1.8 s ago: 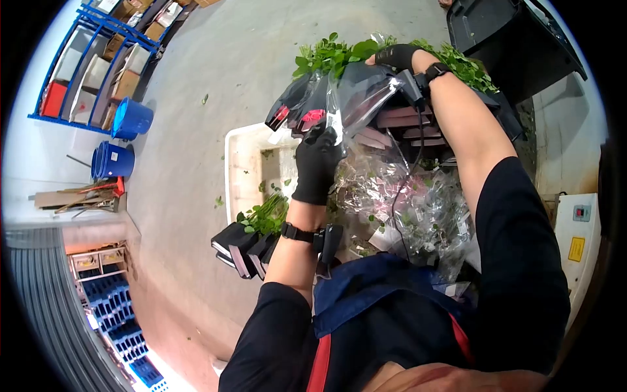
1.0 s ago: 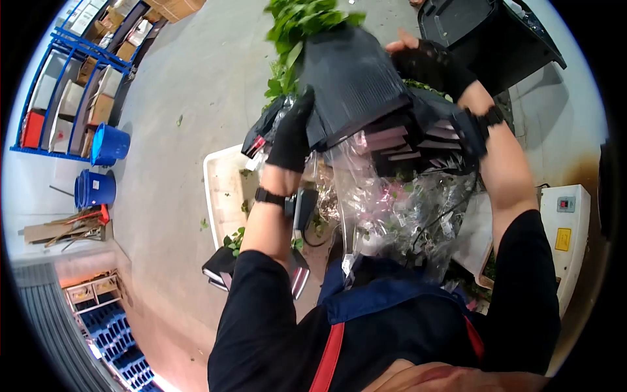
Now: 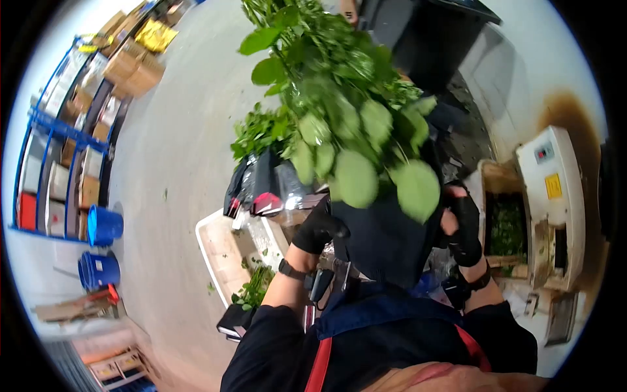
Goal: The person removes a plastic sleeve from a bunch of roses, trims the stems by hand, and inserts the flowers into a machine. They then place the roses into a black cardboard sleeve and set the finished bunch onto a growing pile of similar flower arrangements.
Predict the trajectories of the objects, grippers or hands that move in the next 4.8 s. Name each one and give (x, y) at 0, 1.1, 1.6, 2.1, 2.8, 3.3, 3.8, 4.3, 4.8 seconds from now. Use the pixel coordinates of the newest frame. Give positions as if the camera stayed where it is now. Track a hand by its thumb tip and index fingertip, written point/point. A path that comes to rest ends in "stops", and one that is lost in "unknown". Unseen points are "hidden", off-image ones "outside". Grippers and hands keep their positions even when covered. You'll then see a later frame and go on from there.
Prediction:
rose bunch in black cardboard sleeve: (377, 201) (458, 290) (484, 301) (525, 255) (431, 243) (268, 300) (286, 296) stops
rose bunch in black cardboard sleeve: hidden hidden hidden hidden hidden hidden hidden (317, 164) (330, 151)
left hand: (341, 229)/(353, 192) (480, 280)/(478, 283) (517, 304)/(528, 290) (553, 251)/(551, 250) (439, 283)/(438, 247) (226, 311)/(228, 306) (255, 299)/(255, 297) (247, 249)/(253, 246) (309, 148)/(314, 150)
right hand: (436, 211)/(439, 191) (505, 308)/(510, 306) (514, 320)/(512, 314) (545, 281)/(552, 274) (449, 271)/(449, 260) (247, 294)/(247, 293) (278, 283)/(284, 286) (352, 120)/(362, 118) (384, 118)/(388, 116)

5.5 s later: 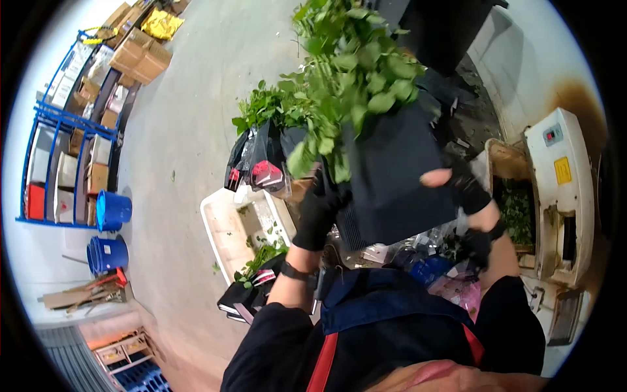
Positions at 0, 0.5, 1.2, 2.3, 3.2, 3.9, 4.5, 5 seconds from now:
rose bunch in black cardboard sleeve: (387, 157) (493, 250) (553, 266) (249, 276) (228, 283) (210, 264) stops
rose bunch in black cardboard sleeve: hidden hidden hidden hidden (223, 176) (237, 156) (280, 211) hidden
rose bunch in black cardboard sleeve: hidden hidden hidden hidden hidden (279, 148) (391, 198) (436, 239)
clear plastic sleeve: hidden hidden hidden hidden (238, 165) (260, 189) (258, 255) hidden
left hand: (342, 192)/(331, 165) (472, 249)/(481, 227) (553, 249)/(551, 248) (229, 286)/(219, 262) (253, 273)/(250, 268) (232, 169)/(232, 157) (278, 225)/(270, 199) (394, 231)/(401, 216)
right hand: (433, 175)/(420, 141) (488, 273)/(494, 248) (550, 278)/(547, 273) (374, 239)/(372, 224) (268, 194)/(269, 187) (258, 139)/(258, 137) (426, 181)/(417, 161) (467, 253)/(469, 231)

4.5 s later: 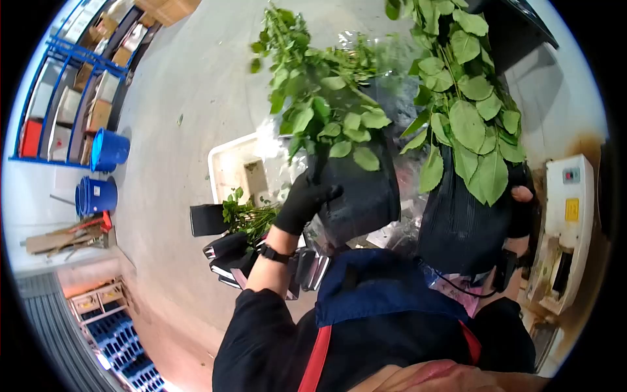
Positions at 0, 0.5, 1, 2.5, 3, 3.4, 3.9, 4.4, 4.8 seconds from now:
rose bunch in black cardboard sleeve: (465, 186) (465, 233) (495, 280) (501, 272) (439, 238) (278, 240) (230, 219) (233, 205) (233, 205)
left hand: (337, 188)/(328, 157) (444, 219)/(454, 206) (523, 276)/(531, 259) (531, 265)/(530, 263) (470, 232)/(473, 207) (213, 240)/(221, 231) (207, 217)/(199, 210) (248, 222)/(245, 219) (292, 132)/(293, 133)
right hand: (502, 179)/(497, 158) (506, 255)/(508, 235) (500, 295)/(505, 286) (511, 290)/(508, 288) (463, 237)/(461, 228) (279, 218)/(269, 213) (254, 234)/(251, 225) (279, 157)/(281, 150) (329, 95)/(340, 86)

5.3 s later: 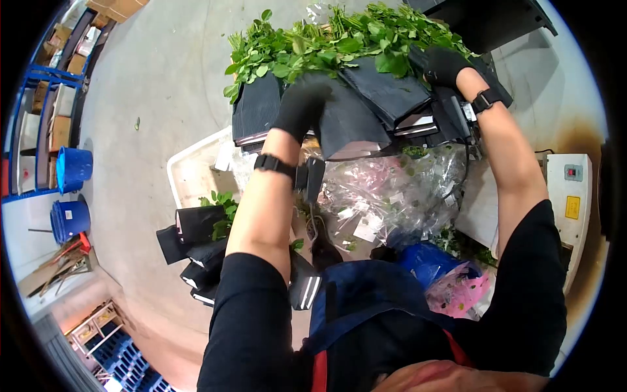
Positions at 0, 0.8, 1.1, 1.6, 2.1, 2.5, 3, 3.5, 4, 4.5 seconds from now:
rose bunch in black cardboard sleeve: (384, 88) (432, 270) (511, 289) (505, 301) (548, 282) (522, 277) (436, 290) (241, 240) (240, 233) (234, 212)
left hand: (325, 106)/(330, 96) (380, 275)/(370, 232) (507, 284)/(520, 251) (499, 286)/(509, 274) (555, 266)/(554, 265) (526, 262)/(531, 255) (406, 298)/(380, 268) (189, 237)/(175, 225) (207, 224)/(210, 220) (206, 227)/(201, 219)
right hand: (429, 76)/(425, 59) (477, 279)/(456, 229) (516, 303)/(522, 274) (507, 317)/(506, 306) (548, 304)/(552, 297) (517, 291)/(515, 282) (457, 259)/(436, 242) (255, 217)/(255, 221) (253, 226)/(250, 229) (261, 214)/(267, 208)

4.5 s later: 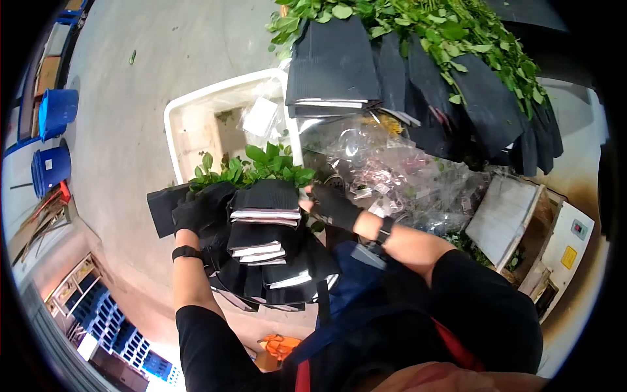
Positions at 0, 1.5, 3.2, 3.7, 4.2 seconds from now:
rose bunch in black cardboard sleeve: (266, 198) (412, 291) hidden hidden hidden
rose bunch in black cardboard sleeve: (480, 98) (517, 199) (518, 307) (503, 275) (225, 230)
left hand: (216, 206)/(209, 192) (510, 173)/(507, 165) (541, 317)/(538, 309) (539, 296)/(554, 275) (130, 302)/(125, 275)
right hand: (302, 203)/(307, 193) (564, 223)/(558, 196) (521, 318)/(521, 315) (516, 284)/(518, 273) (233, 242)/(216, 217)

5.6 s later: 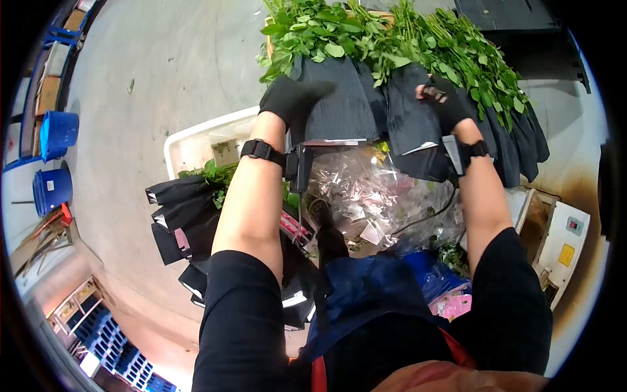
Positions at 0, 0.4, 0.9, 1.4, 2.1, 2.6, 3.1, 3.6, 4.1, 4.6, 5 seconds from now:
rose bunch in black cardboard sleeve: (413, 108) (450, 146) (522, 280) (512, 316) (533, 313) (515, 304) (484, 300) (245, 278) (207, 269) (263, 233) (250, 224)
rose bunch in black cardboard sleeve: (335, 96) (478, 171) (532, 297) hidden hidden hidden hidden (245, 271) (199, 246) (199, 247) (201, 236)
left hand: (329, 92)/(316, 88) (399, 131)/(388, 106) (514, 283)/(514, 251) (516, 314)/(524, 302) (545, 306)/(545, 304) (525, 302)/(526, 295) (502, 322)/(512, 284) (285, 230)/(274, 214) (207, 262)/(189, 251) (211, 269)/(195, 258) (262, 238)/(254, 222)
right hand: (422, 90)/(420, 94) (499, 165)/(479, 137) (529, 292)/(536, 267) (510, 322)/(510, 313) (535, 320)/(537, 316) (511, 314)/(509, 306) (510, 273)/(504, 258) (244, 258)/(236, 259) (209, 252)/(213, 254) (291, 226)/(284, 229) (271, 205)/(279, 213)

